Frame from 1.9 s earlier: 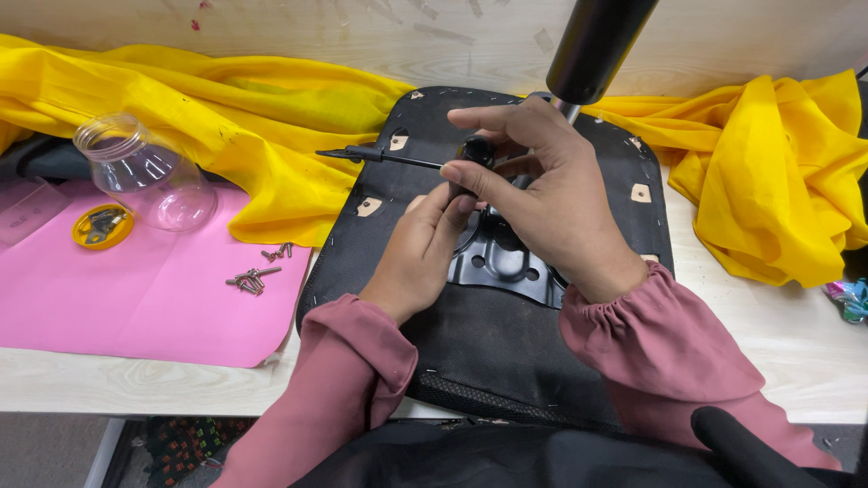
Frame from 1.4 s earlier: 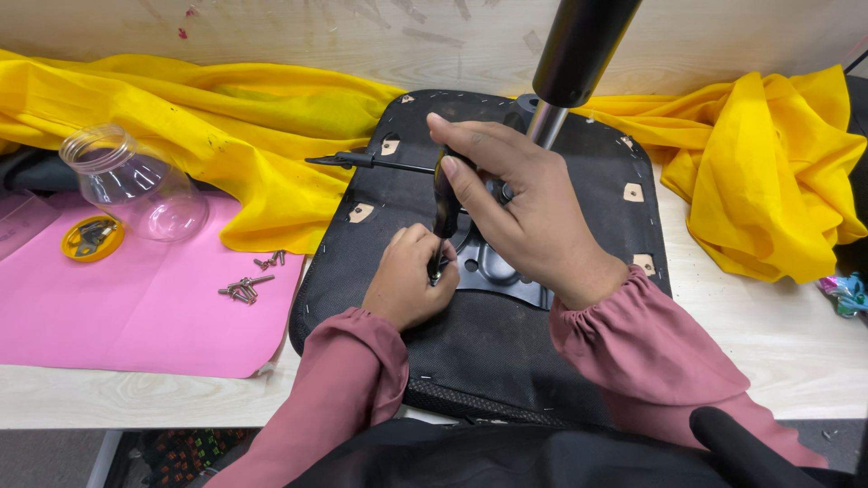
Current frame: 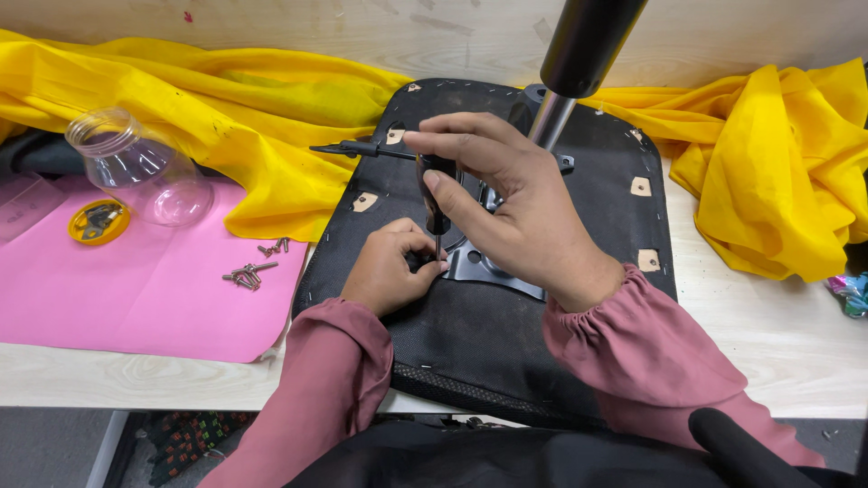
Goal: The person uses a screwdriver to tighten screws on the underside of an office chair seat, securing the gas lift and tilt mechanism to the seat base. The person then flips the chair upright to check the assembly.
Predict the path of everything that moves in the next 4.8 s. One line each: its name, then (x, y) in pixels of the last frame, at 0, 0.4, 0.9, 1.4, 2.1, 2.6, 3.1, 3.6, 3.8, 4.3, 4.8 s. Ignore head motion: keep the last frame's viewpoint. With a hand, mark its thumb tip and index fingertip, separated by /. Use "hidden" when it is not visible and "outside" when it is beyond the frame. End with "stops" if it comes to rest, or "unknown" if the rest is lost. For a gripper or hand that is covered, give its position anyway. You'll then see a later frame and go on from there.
black-handled screwdriver: (437, 213) (439, 214) (427, 214) (428, 211) (422, 206) (420, 207) (420, 214) (417, 212) (420, 213) (416, 207) (417, 193)
small metal screw: (439, 266) (442, 267) hidden hidden hidden hidden hidden hidden hidden hidden (399, 249)
left hand: (444, 265)/(442, 256) (441, 268)/(438, 261) (440, 264)/(433, 254) (437, 265)/(432, 258) (439, 264)/(430, 261) (437, 264)/(427, 262) (435, 264)/(425, 263) (436, 265)/(431, 262) (438, 266)/(431, 263) (428, 270)/(434, 258) (393, 243)/(424, 236)
right hand: (437, 185)/(415, 143) (425, 192)/(411, 142) (413, 200)/(384, 150) (401, 190)/(379, 151) (406, 166)/(381, 112) (398, 167)/(372, 116) (388, 179)/(373, 128) (377, 183)/(364, 135) (385, 184)/(373, 134) (373, 180)/(416, 69) (435, 157)/(419, 102)

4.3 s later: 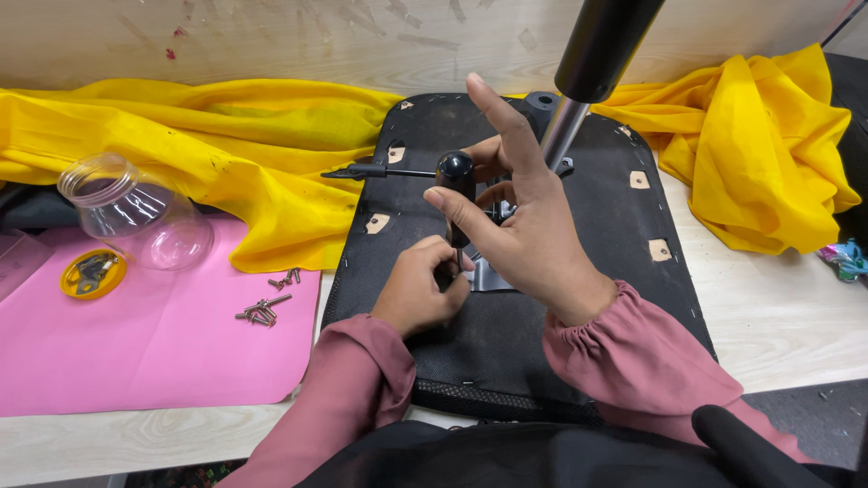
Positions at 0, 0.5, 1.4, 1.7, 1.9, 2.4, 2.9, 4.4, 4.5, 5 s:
black-handled screwdriver: (457, 222) (468, 209) (463, 215) (458, 222) (463, 220) (465, 212) (466, 211) (445, 237) (441, 244) (448, 270)
small metal screw: hidden (453, 267) (453, 275) (455, 279) (456, 281) (454, 276) (455, 277) (458, 288) stops
left hand: (461, 283)/(466, 270) (420, 259)/(451, 249) (441, 240)/(458, 214) (480, 239)/(469, 216) (487, 236)/(477, 225) (477, 227)/(483, 218) (475, 226)/(486, 212) (267, 265)/(261, 259) (277, 288)/(269, 278) (287, 290)/(278, 278)
right hand: (431, 200)/(473, 89) (486, 172)/(464, 120) (475, 190)/(454, 133) (461, 211)/(436, 140) (468, 217)/(428, 165) (468, 204)/(450, 148) (470, 192)/(456, 142) (502, 179)/(508, 167) (499, 193)/(505, 186) (499, 219)/(506, 209)

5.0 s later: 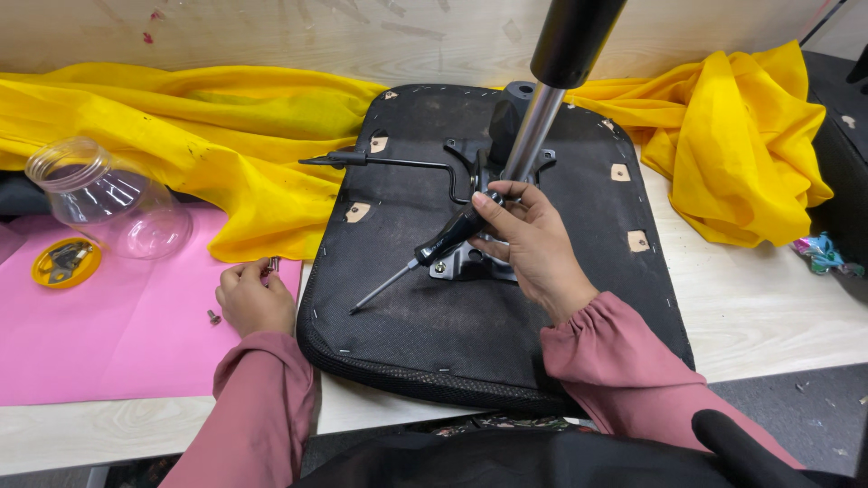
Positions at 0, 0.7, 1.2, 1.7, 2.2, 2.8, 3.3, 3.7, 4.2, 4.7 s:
black-handled screwdriver: (434, 249) (451, 251) (450, 255) (543, 242) (609, 215) (650, 223) (642, 221) (658, 222) stops
small metal screw: hidden (273, 262) (269, 252) (357, 174) (519, 237) (563, 261) (575, 277) hidden hidden hidden
left hand: (274, 276)/(265, 264) (277, 270)/(267, 269) (271, 256)/(262, 257) (361, 184)/(351, 184) (523, 246)/(513, 241) (567, 266)/(557, 264) (580, 282)/(565, 280) (585, 285)/(572, 285) (577, 278)/(567, 279) (580, 280)/(565, 278)
right hand: (483, 199)/(490, 191) (504, 209)/(507, 202) (511, 213)/(511, 202) (605, 163)/(588, 138) (658, 174)/(666, 145) (643, 192)/(641, 205) (633, 189)/(633, 199) (688, 170)/(679, 186) (694, 164)/(680, 177) (686, 161)/(675, 179)

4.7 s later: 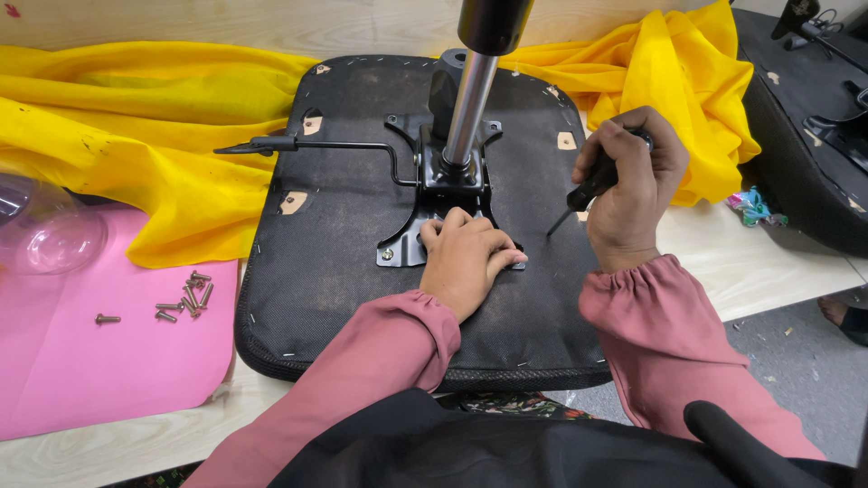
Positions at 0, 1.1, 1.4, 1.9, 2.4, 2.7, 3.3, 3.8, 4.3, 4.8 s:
black-handled screwdriver: (587, 191) (571, 248) (580, 253) (579, 261) (574, 257) (574, 257) (575, 260) (578, 259) (582, 265) (581, 268)
left hand: (524, 256)/(510, 254) (537, 269)/(504, 263) (542, 275)/(504, 266) (542, 284)/(505, 263) (544, 289)/(520, 227) (539, 286)/(520, 244) (533, 280)/(523, 247) stops
right hand: (616, 126)/(607, 146) (542, 261)/(524, 257) (542, 265)/(532, 265) (538, 271)/(530, 267) (533, 272)/(530, 263) (532, 270)/(536, 270) (539, 272)/(534, 267) (538, 266)/(532, 262) (531, 257)/(527, 258) (528, 256)/(529, 259)

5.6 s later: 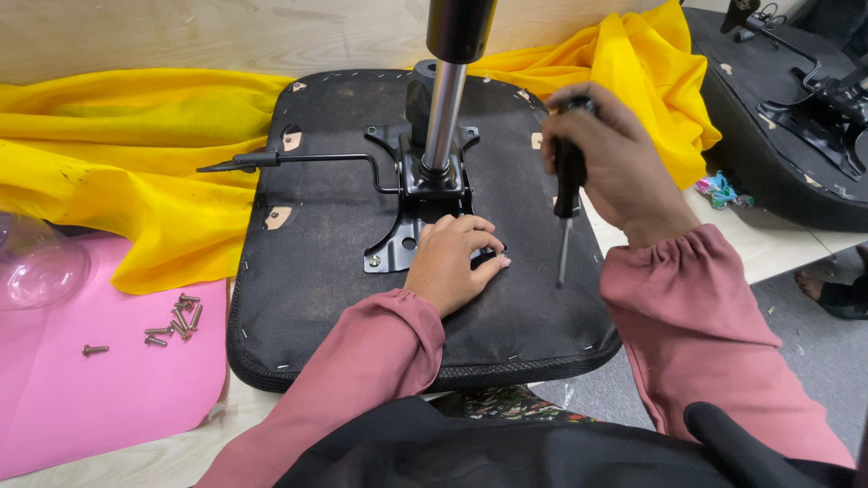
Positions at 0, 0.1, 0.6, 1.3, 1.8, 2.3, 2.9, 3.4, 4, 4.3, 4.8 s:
black-handled screwdriver: (568, 192) (551, 173) (552, 182) (534, 193) (529, 190) (532, 189) (525, 184) (526, 188) stops
left hand: (503, 264)/(496, 255) (502, 262)/(496, 256) (495, 261)/(495, 260) (494, 261)/(495, 260) (489, 253)/(496, 254) (486, 255)/(500, 251) (545, 205)/(507, 180) (536, 205)/(546, 187) (526, 199)/(543, 193) (543, 218)/(527, 181) (525, 204)/(536, 183)
right hand: (556, 124)/(550, 110) (592, 104)/(580, 66) (588, 133)/(584, 90) (555, 156)/(550, 94) (558, 142)/(552, 88) (566, 130)/(550, 95) (556, 138)/(535, 101) (545, 143)/(534, 116) (551, 154)/(537, 121) (537, 158)/(543, 106) (552, 159)/(532, 122)

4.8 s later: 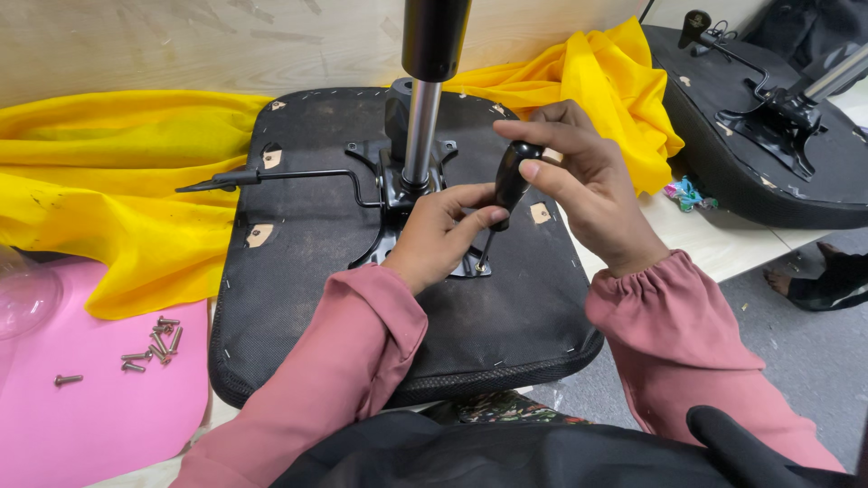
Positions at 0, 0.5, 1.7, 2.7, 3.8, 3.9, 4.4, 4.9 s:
black-handled screwdriver: (505, 201) (507, 196) (519, 198) (514, 198) (503, 142) (491, 149) (473, 149) (474, 146)
small metal screw: (479, 268) (481, 266) (476, 266) (472, 268) (455, 258) stops
left hand: (502, 213)/(512, 192) (515, 218)/(513, 194) (520, 224)/(517, 201) (504, 224)/(491, 197) (159, 205)/(178, 214) (182, 203)/(191, 235) (246, 205)/(238, 246) (243, 204)/(229, 250)
right hand: (523, 169)/(503, 134) (512, 174)/(505, 126) (529, 170)/(533, 144) (533, 155)/(523, 145) (443, 44)/outside (416, 69)/(424, 8) (384, 65)/(411, 13) (390, 58)/(408, 14)

